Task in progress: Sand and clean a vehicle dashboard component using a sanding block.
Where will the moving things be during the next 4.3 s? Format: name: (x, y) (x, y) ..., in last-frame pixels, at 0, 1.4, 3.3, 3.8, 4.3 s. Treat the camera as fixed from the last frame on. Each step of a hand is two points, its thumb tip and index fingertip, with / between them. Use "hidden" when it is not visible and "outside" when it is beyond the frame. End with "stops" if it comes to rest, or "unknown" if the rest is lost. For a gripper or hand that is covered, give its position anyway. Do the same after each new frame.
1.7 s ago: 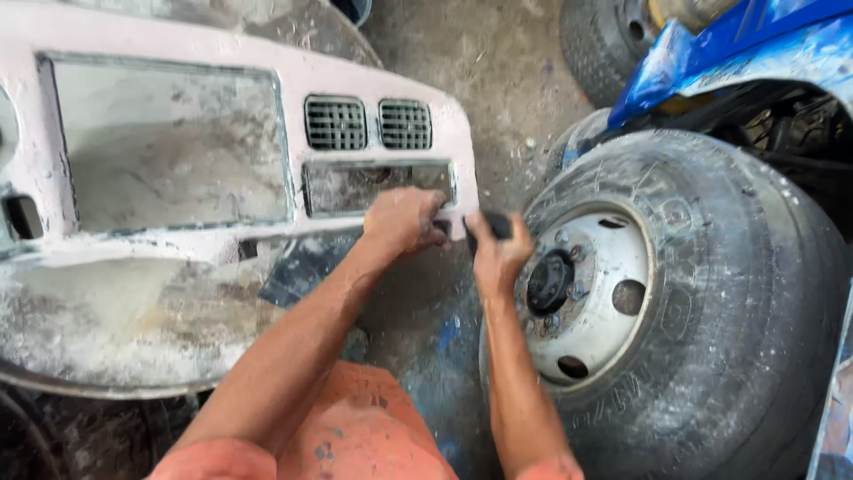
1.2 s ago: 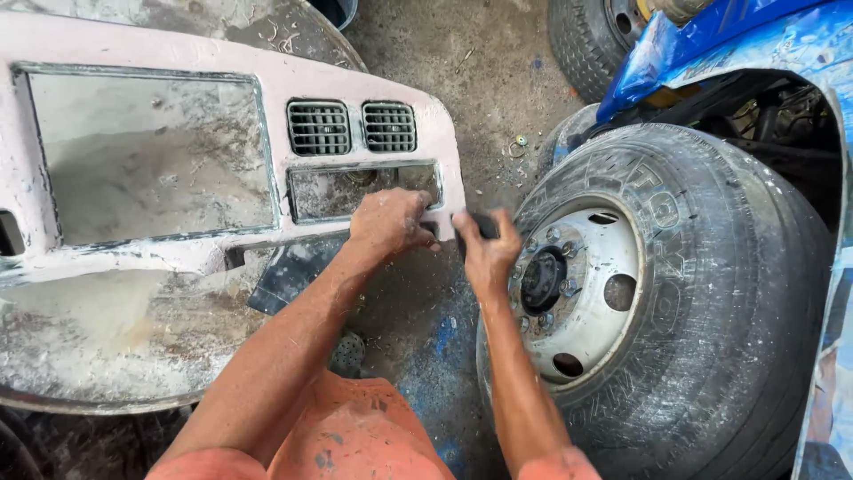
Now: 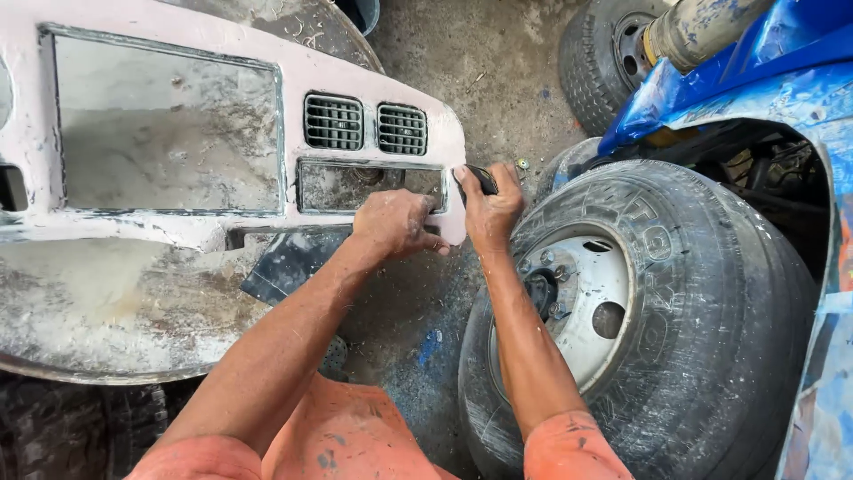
pink-primed dashboard panel: (289, 144) (290, 144) (109, 61) stops
black sanding block: (478, 181) (483, 119) hidden hidden (342, 262)
left hand: (443, 258)/(423, 218) (441, 256)/(421, 221) outside unknown
right hand: (457, 178)/(478, 192) (474, 116)/(490, 121) outside outside (336, 283)/(331, 240)

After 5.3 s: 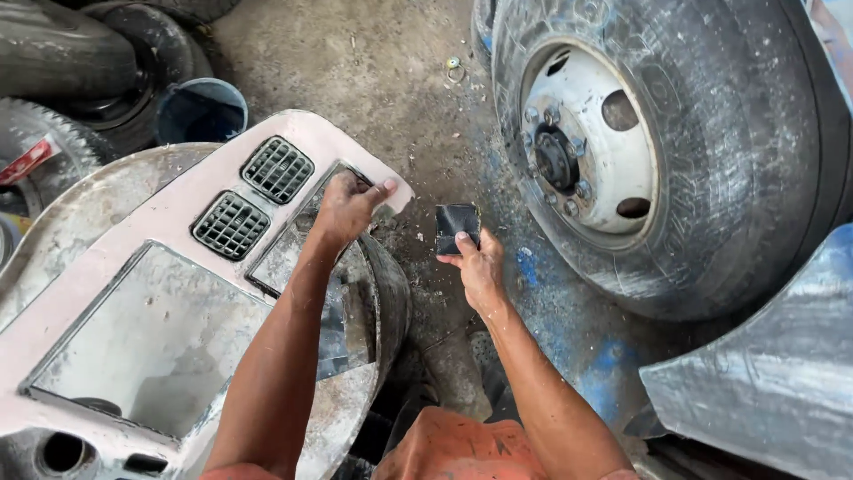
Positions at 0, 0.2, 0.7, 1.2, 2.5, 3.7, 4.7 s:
pink-primed dashboard panel: (197, 264) (204, 262) (163, 269) (184, 267) (190, 268) (174, 270) (164, 277)
black sanding block: (457, 228) (455, 229) (428, 215) (407, 210) (408, 208) (400, 206) (391, 223)
left hand: (395, 189)/(380, 203) (388, 185)/(373, 195) (388, 185)/(372, 192) (403, 194)/(384, 189) (403, 187)/(385, 184) (399, 185)/(378, 180) (393, 182)/(372, 179)
right hand: (457, 233)/(452, 228) (449, 228)/(449, 222) (438, 203)/(422, 213) (414, 209)/(409, 195) (413, 218)/(411, 189) (399, 217)/(402, 190) (408, 237)/(409, 199)

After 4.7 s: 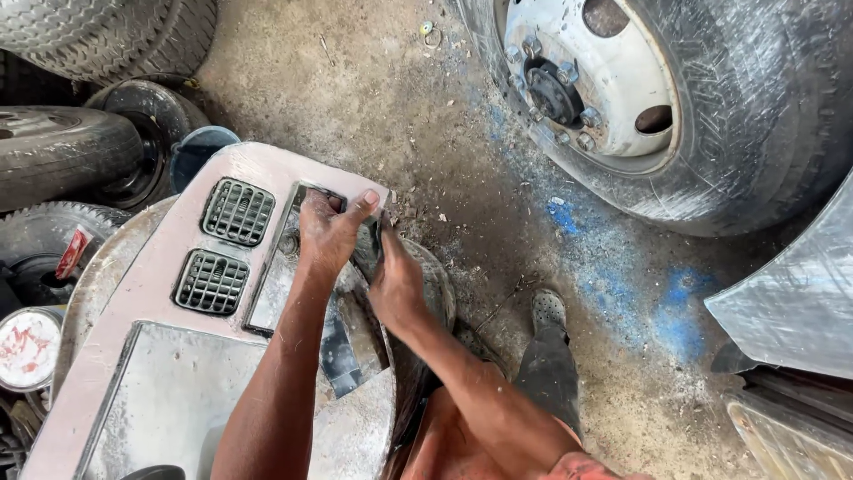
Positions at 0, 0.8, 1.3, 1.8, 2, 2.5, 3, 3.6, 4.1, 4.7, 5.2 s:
black sanding block: (375, 237) (371, 234) (368, 232) (364, 236) (365, 233) (361, 233) (406, 209) (379, 207) (374, 215) (368, 228) (362, 236)
left hand: (373, 194)/(356, 194) (369, 193)/(359, 197) (366, 193)/(351, 192) (364, 194)/(349, 193) (363, 193)/(348, 194) (362, 189)/(345, 186) (359, 194)/(348, 196) (356, 195)/(350, 196) stops
right hand: (395, 248)/(387, 209) (375, 246)/(391, 200) (373, 247)/(388, 201) (373, 241)/(386, 196) (370, 242)/(383, 198) (369, 246)/(380, 200) (403, 224)/(408, 193) (376, 245)/(392, 199) (373, 248)/(387, 200) (370, 250)/(381, 200) (374, 252)/(382, 205)

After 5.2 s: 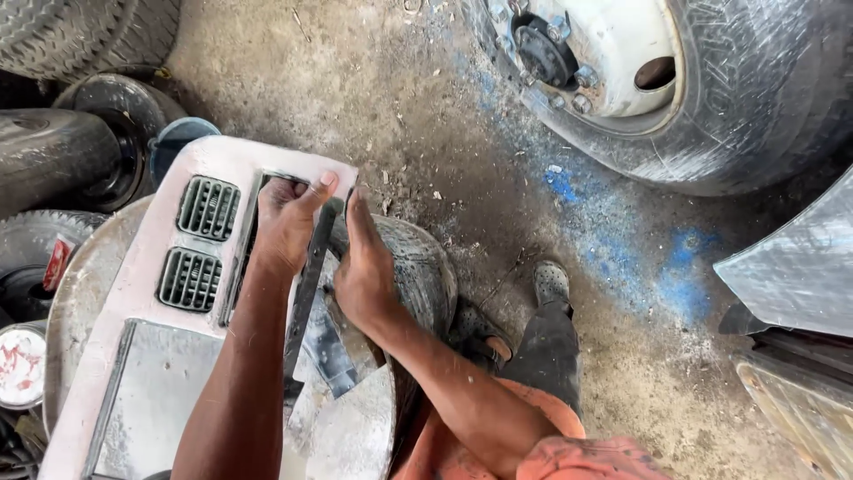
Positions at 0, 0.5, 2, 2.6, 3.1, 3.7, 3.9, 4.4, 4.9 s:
pink-primed dashboard panel: (180, 319) (179, 315) (182, 315) (182, 317) (185, 307) (184, 298) (190, 293) (200, 281) (211, 277)
black sanding block: (345, 213) (344, 215) (349, 216) (411, 174) (362, 203) (363, 198) (358, 192) (402, 173) (355, 142)
left hand: (331, 173)/(329, 173) (329, 171)/(326, 165) (333, 172)/(334, 170) (320, 171)/(325, 172) (312, 163)/(326, 182) (342, 161)/(338, 175) (345, 158)/(343, 178) (355, 161)/(348, 167) (358, 158)/(357, 167)
right hand: (359, 230)/(364, 180) (355, 229)/(360, 180) (360, 232)/(363, 179) (411, 186)/(407, 141) (374, 239)/(355, 189) (361, 211)/(373, 168) (360, 199)/(370, 151) (410, 174)/(400, 139) (384, 157)/(358, 128)

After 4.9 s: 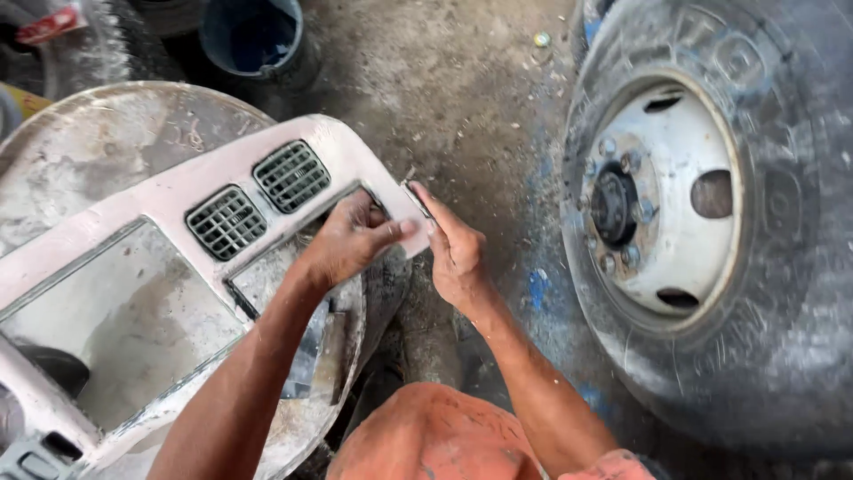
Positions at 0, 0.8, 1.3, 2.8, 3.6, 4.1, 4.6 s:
pink-primed dashboard panel: (197, 264) (232, 288) (262, 258) (270, 232) (278, 222) (280, 218) (270, 218)
black sanding block: (418, 201) (401, 181) (490, 123) (451, 244) (455, 240) (437, 242) (427, 253)
left hand: (413, 220)/(402, 216) (436, 238)/(426, 234) (453, 228)/(427, 212) (430, 242)/(426, 233) (424, 246)/(420, 223) (422, 244)/(419, 224) (419, 240)/(416, 221)
right hand: (437, 231)/(430, 192) (411, 190)/(385, 154) (496, 119)/(484, 96) (443, 235)/(460, 228) (433, 238)/(438, 227) (427, 240)/(426, 226) (419, 248)/(417, 236)

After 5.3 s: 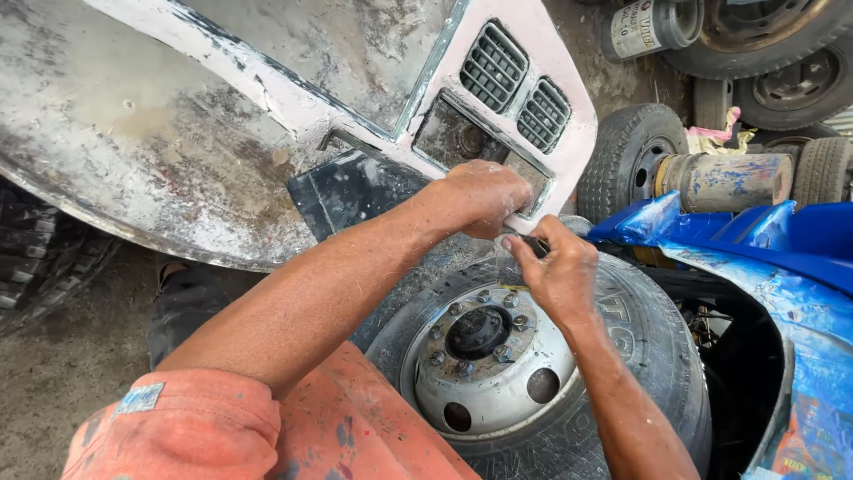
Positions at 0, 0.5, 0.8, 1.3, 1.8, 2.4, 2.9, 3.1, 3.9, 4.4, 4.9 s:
pink-primed dashboard panel: (445, 64) (442, 70) (454, 66) (433, 48) (437, 41) (432, 20) (433, 18) (424, 11) (432, 15) outside (468, 17)
black sanding block: (517, 256) (537, 273) (526, 258) (523, 237) (508, 214) (447, 170) (467, 182) (377, 135) (385, 131) (485, 135) (435, 165)
left hand: (495, 236)/(510, 219) (491, 224)/(508, 219) (495, 233)/(507, 216) (432, 171)/(439, 165) (433, 175)/(435, 168) (330, 114)/(367, 72) (333, 119)/(365, 105) (332, 129)/(359, 105) (260, 69)/(263, 51) (275, 61)/(280, 49) (327, 119)/(320, 82)
right hand: (507, 240)/(525, 239) (529, 256)/(552, 258) (515, 235)/(534, 241) (503, 224)/(525, 218) (482, 219)/(505, 208) (431, 171)/(456, 163) (435, 172)/(461, 169) (372, 143)/(401, 133) (358, 127)/(383, 119) (463, 112)/(490, 113) (436, 158)/(452, 156)

